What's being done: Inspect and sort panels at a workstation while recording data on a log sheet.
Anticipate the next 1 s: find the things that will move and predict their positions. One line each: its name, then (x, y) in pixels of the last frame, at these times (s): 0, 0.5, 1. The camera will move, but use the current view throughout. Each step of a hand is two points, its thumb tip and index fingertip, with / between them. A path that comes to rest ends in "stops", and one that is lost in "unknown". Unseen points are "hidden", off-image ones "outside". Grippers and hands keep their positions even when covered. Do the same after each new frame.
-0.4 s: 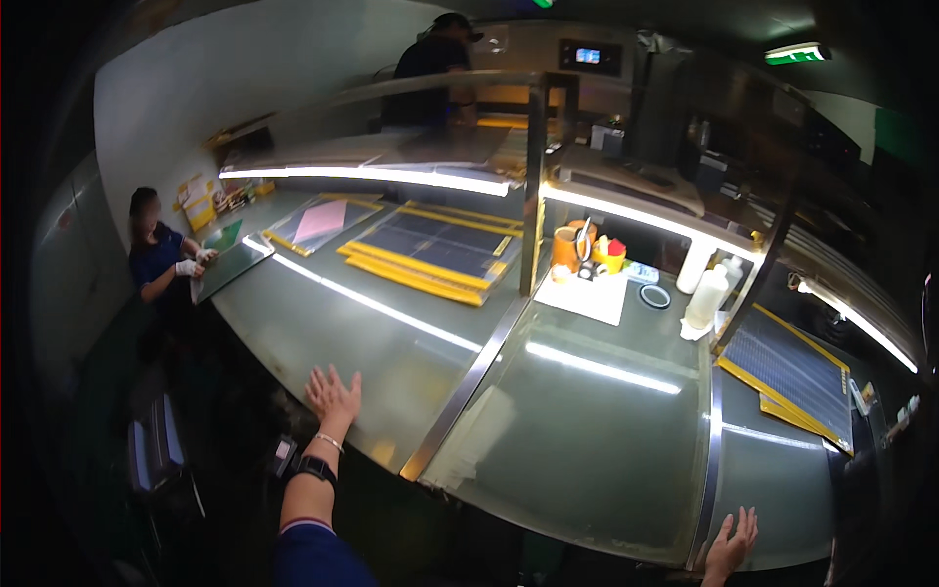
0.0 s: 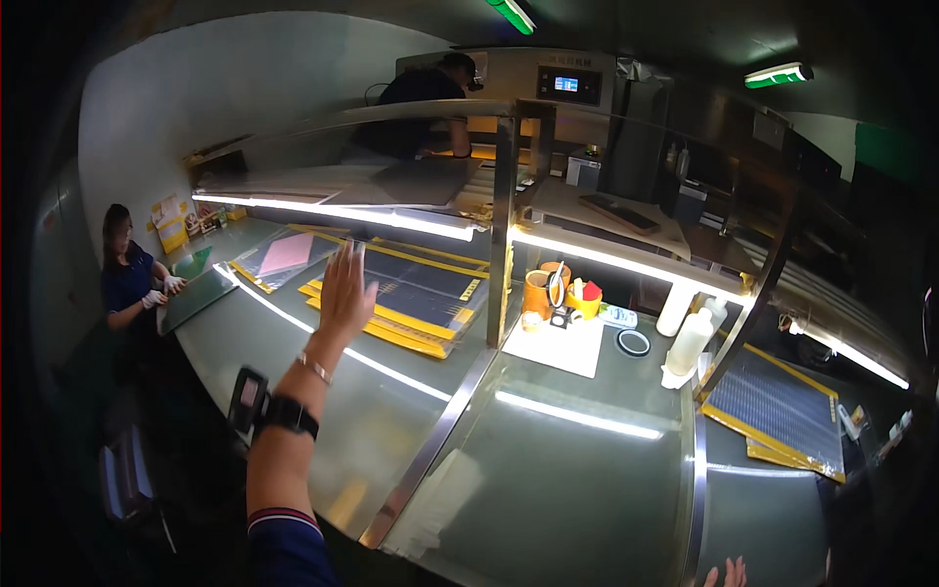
large gray-brown flat sheet: (399, 185) (380, 196) (348, 343)
left hand: (369, 290)/(359, 252) (412, 204)/(414, 201) (289, 469)/(302, 446)

